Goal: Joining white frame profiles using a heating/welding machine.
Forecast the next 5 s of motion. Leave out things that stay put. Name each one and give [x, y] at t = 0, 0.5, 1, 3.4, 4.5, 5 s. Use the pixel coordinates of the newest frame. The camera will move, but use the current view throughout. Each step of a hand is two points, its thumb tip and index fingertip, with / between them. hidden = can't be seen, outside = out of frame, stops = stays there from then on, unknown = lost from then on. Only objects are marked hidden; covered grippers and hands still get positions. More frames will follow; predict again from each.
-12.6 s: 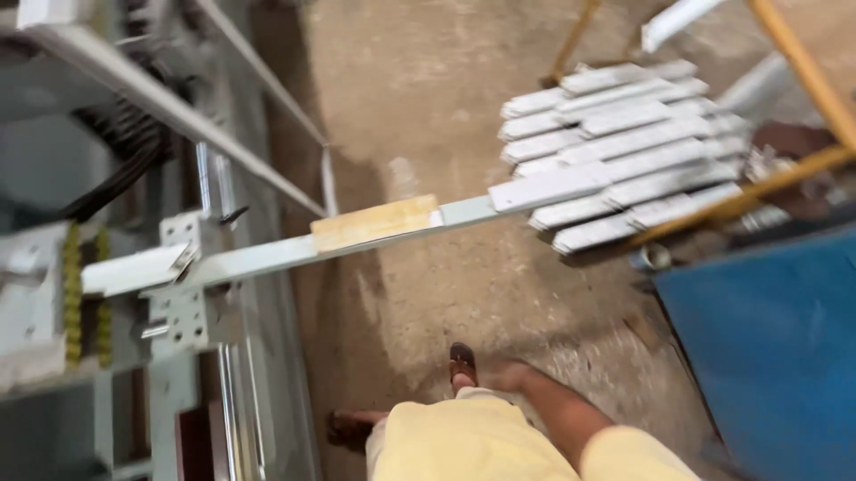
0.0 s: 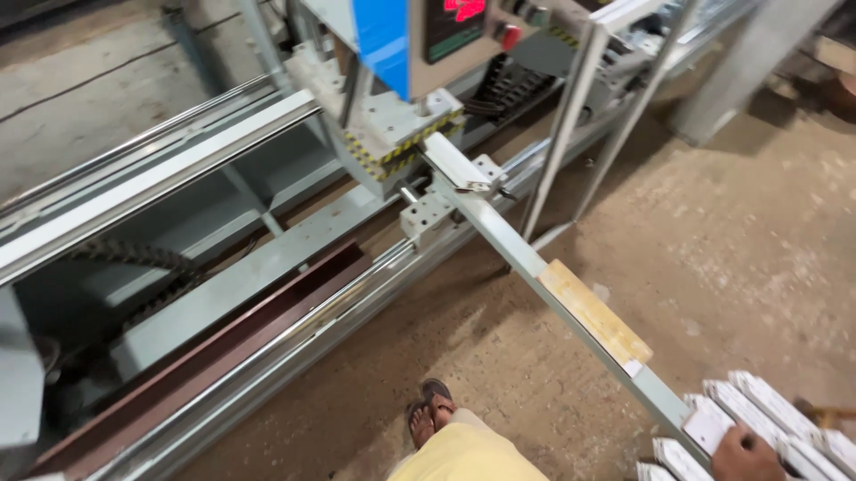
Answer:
right hand: [741, 428]/[740, 438] [737, 455]/[736, 471] outside/[752, 471] outside outside outside

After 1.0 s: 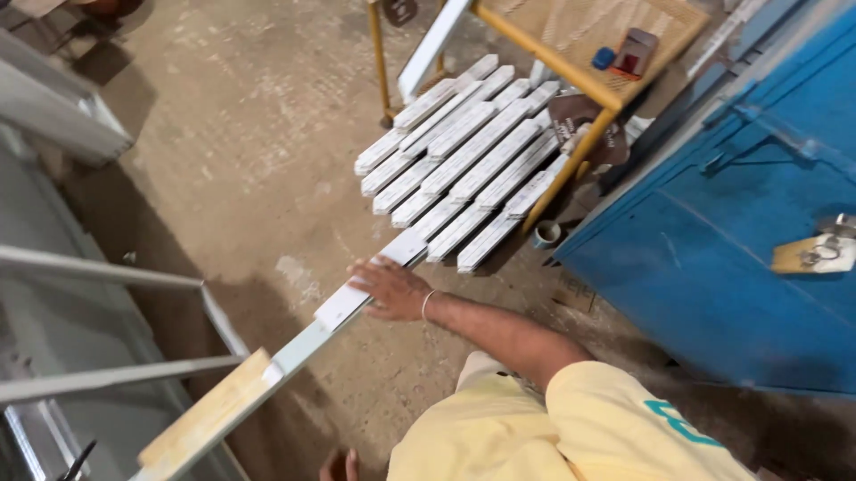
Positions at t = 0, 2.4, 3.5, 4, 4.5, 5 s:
long white mitred frame profile: [436, 39] [436, 39] [436, 39] [436, 39] [432, 7] [415, 124]
left hand: [353, 432]/[337, 432] [351, 290]/[345, 306] [386, 268]/[355, 264] [477, 374]/[457, 389] unknown
right hand: [366, 306]/[353, 275] [455, 255]/[444, 254] [452, 284]/[442, 284] [424, 57]/[419, 77] [392, 108]/[388, 111] [418, 124]/[406, 140]

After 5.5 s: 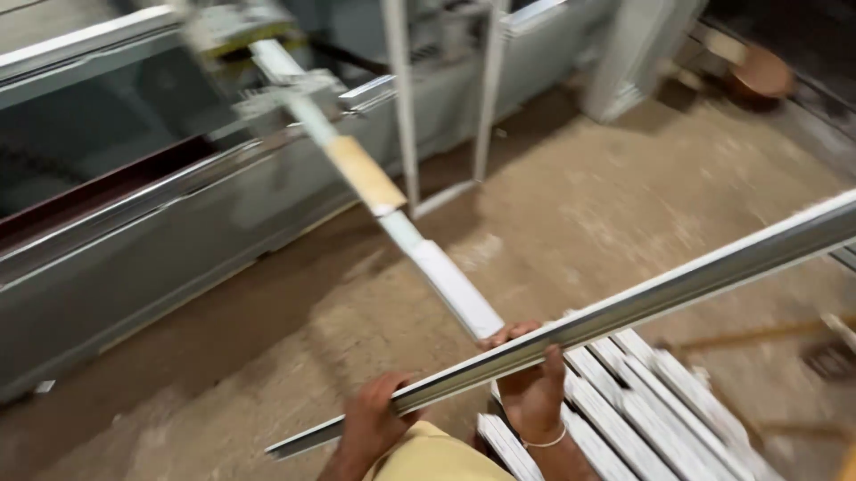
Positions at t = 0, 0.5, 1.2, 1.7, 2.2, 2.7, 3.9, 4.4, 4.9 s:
long white mitred frame profile: [562, 334] outside [6, 205] [15, 170] [22, 172] [51, 163] [25, 142] [27, 139] [36, 139]
left hand: [416, 407]/[406, 381] [152, 346]/[141, 333] outside/[28, 297] [45, 259]/[89, 251] [28, 268]/[64, 269] [37, 251]/[80, 259] [83, 166]/[79, 177] [83, 168]/[81, 179] [88, 169]/[86, 181]
right hand: [561, 346]/[524, 337] [280, 365]/[266, 307] [205, 210]/[199, 187] [184, 160]/[170, 137] [185, 160]/[170, 137] [198, 168]/[195, 149] [220, 163]/[219, 141] stops

